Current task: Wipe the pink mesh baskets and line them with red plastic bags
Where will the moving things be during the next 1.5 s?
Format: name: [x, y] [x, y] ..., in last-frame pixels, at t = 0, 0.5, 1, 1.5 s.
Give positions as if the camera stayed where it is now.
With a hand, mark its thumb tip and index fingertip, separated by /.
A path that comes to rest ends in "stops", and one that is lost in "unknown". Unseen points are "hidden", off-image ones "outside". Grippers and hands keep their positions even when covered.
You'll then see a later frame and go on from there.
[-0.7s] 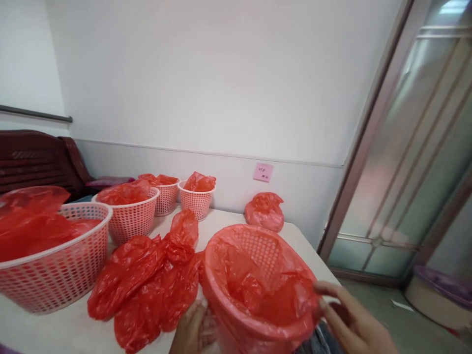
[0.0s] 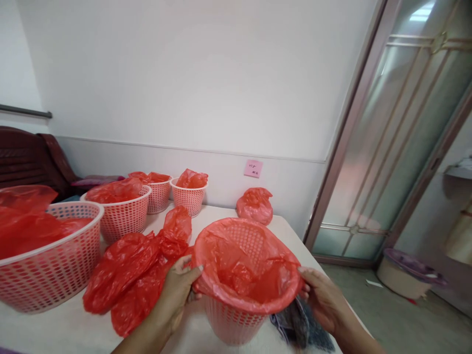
pink mesh basket: [242, 290] [249, 313] stops
red plastic bag: [246, 265] [248, 268] [254, 271] [258, 273]
left hand: [206, 263]/[199, 257] [216, 265]/[216, 255] [220, 287]/[229, 265] [237, 269]/[233, 276]
right hand: [296, 266]/[302, 276] [297, 255]/[298, 260] [302, 250]/[304, 250] [308, 253]/[307, 244]

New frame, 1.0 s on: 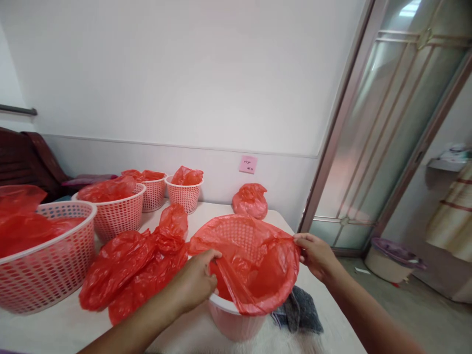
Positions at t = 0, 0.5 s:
left hand: [214, 278]/[223, 257] [230, 260]/[226, 267]

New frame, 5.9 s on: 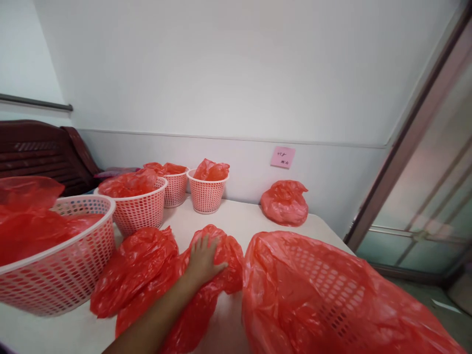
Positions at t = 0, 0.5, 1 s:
red plastic bag: [324, 295] [324, 295] [317, 310]
red plastic bag: [195, 280] [187, 292] [189, 302]
left hand: [226, 267]/[220, 244] [219, 295]/[216, 270] [249, 313]/[260, 273]

